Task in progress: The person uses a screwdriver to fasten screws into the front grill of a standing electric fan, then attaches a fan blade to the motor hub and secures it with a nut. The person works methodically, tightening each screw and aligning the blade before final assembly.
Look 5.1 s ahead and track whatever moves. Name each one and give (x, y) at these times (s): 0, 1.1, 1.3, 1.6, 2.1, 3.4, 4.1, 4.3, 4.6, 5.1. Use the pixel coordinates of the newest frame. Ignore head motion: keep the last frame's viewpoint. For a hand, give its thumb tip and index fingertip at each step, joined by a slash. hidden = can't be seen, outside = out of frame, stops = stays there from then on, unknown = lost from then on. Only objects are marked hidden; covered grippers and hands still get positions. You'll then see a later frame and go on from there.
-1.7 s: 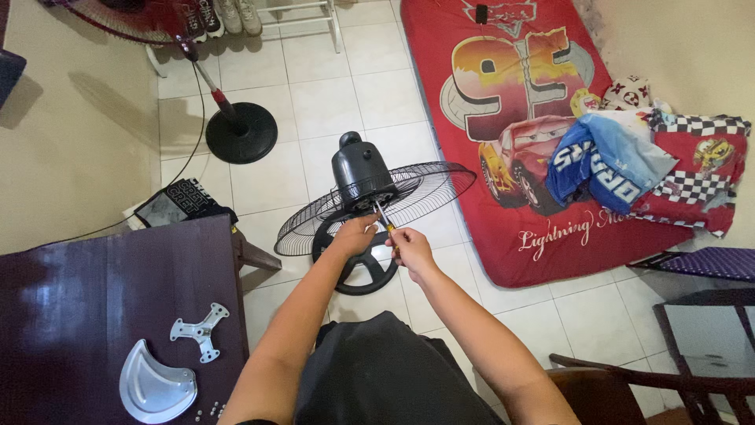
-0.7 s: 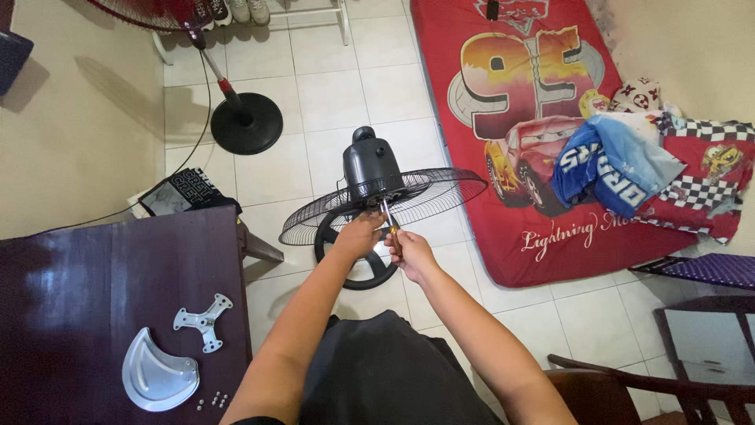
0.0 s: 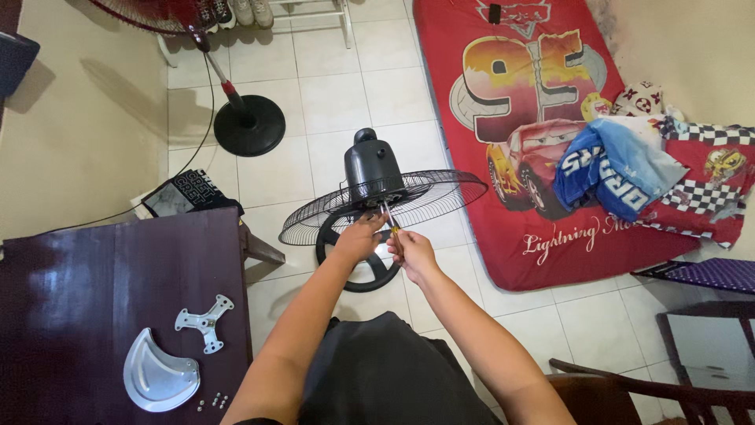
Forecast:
left hand: (379, 238)/(386, 214) (376, 239)/(386, 213) (377, 237)/(386, 212) (376, 237)/(385, 214) (383, 213)/(383, 217) stops

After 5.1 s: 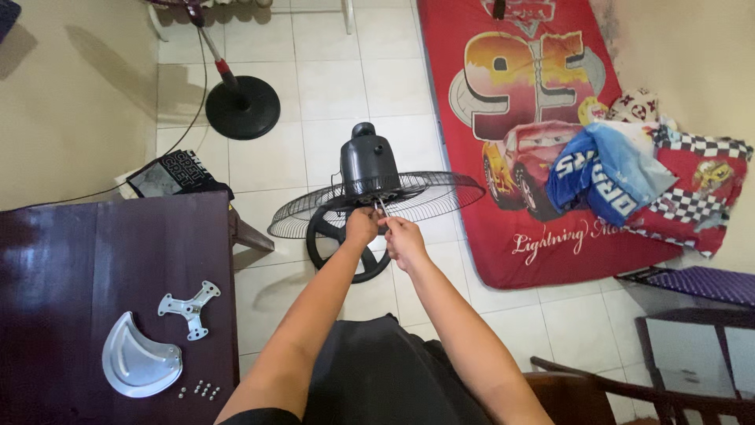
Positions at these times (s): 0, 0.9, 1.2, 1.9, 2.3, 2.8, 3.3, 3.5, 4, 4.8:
yellow-and-black screwdriver: (385, 214) (305, 303) (252, 369) (151, 414) (150, 400) (147, 402) (199, 366) (260, 338) (366, 300) (402, 264)
left hand: (377, 212)/(376, 217) (315, 337)/(316, 336) (258, 399)/(259, 398) outside outside outside (175, 405)/(171, 404) (230, 382)/(226, 385) (342, 330)/(339, 326) (392, 283)/(388, 277)
right hand: (389, 220)/(381, 223) (314, 310)/(316, 306) (259, 371)/(259, 366) (160, 420)/(162, 409) (159, 406)/(156, 398) (152, 404)/(153, 399) (202, 387)/(206, 377) (250, 364)/(257, 356) (350, 313)/(353, 313) (393, 275)/(395, 275)

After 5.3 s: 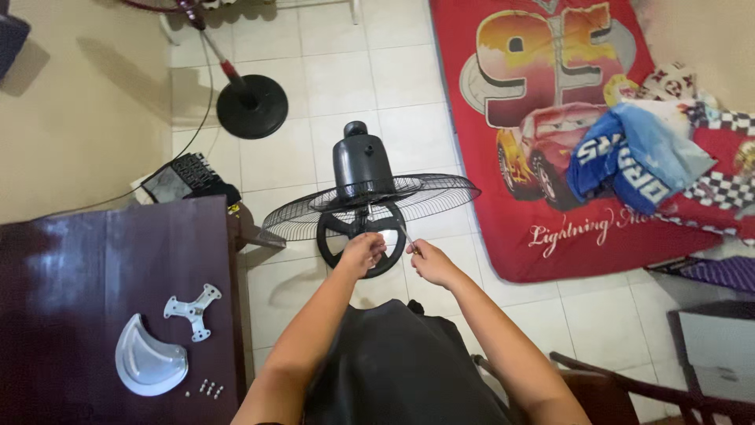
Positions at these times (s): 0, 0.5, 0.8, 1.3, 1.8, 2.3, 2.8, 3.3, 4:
yellow-and-black screwdriver: (412, 242) (403, 247) (401, 243) (401, 238) (400, 227) (399, 221) (401, 220) (401, 217) (403, 214)
small silver screw: hidden (394, 226) (391, 222) (393, 220) (393, 207) hidden hidden hidden hidden
left hand: (377, 236)/(380, 236) (388, 218)/(392, 219) (385, 219)/(391, 219) (387, 216)/(391, 218) (390, 206)/(393, 206) (390, 203)/(392, 205) (377, 201)/(392, 200) (389, 198)/(394, 197) (389, 197)/(394, 195)
right hand: (414, 256)/(408, 252) (405, 259)/(401, 250) (402, 255)/(400, 244) (400, 252)/(401, 240) (395, 239)/(396, 235) (397, 233)/(399, 227) (397, 230)/(401, 220) (397, 227)/(408, 223) (399, 224)/(408, 220)

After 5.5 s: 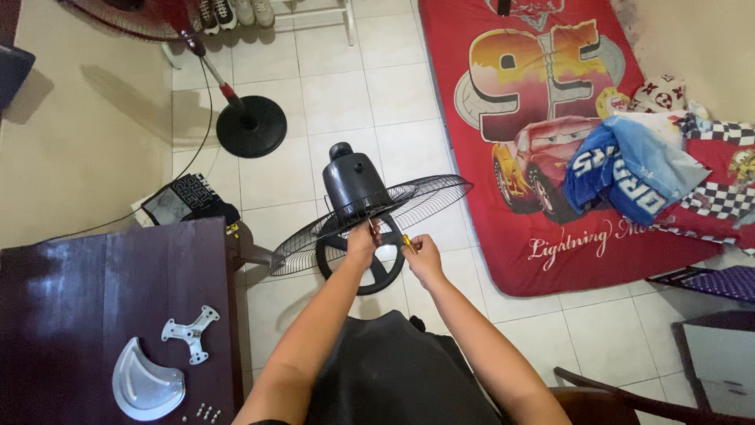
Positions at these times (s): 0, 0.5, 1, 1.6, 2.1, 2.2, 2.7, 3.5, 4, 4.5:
left hand: (368, 220)/(378, 224) (369, 217)/(376, 227) (370, 217)/(378, 226) (370, 219)/(377, 229) (376, 215)/(385, 211) (374, 213)/(385, 208) (376, 208)/(385, 205) (394, 211)/(392, 210) stops
right hand: (401, 246)/(411, 242) (412, 234)/(405, 246) (405, 240)/(411, 239) (413, 229)/(408, 240) (410, 230)/(404, 239) (407, 230)/(403, 239) (399, 232)/(406, 237) (404, 231)/(403, 237) (402, 232)/(407, 232) (403, 238)/(409, 235)

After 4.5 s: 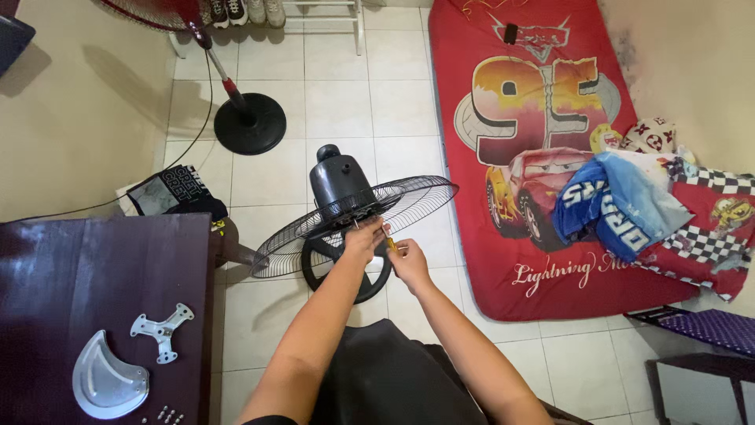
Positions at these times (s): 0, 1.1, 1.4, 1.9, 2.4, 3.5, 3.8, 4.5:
yellow-and-black screwdriver: (390, 243) (388, 247) (389, 247) (389, 253) (385, 253) (378, 255) stops
left hand: (382, 220)/(379, 220) (378, 222)/(376, 223) (360, 221)/(367, 227) (354, 230)/(364, 235) (353, 230)/(362, 238) stops
right hand: (389, 251)/(395, 249) (392, 250)/(387, 255) (388, 251)/(392, 253) (396, 251)/(388, 258) (386, 256)/(389, 259) (383, 254)/(375, 261) (373, 262)/(382, 261) (384, 254)/(378, 261)

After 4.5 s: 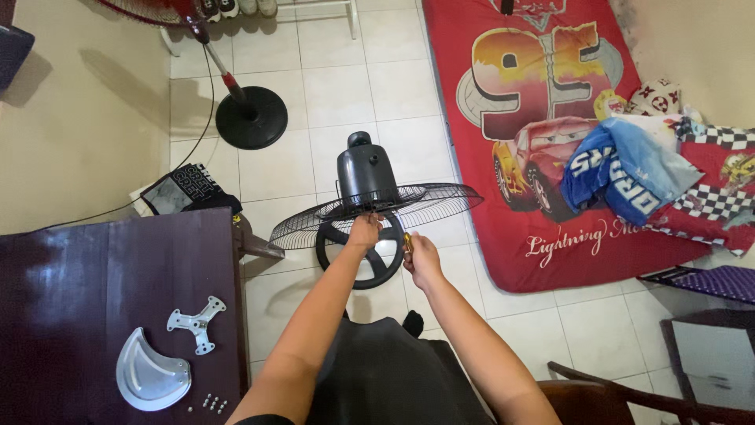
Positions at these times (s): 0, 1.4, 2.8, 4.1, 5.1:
right hand: (415, 234)/(409, 242) (415, 237)/(403, 245) (401, 235)/(405, 229) stops

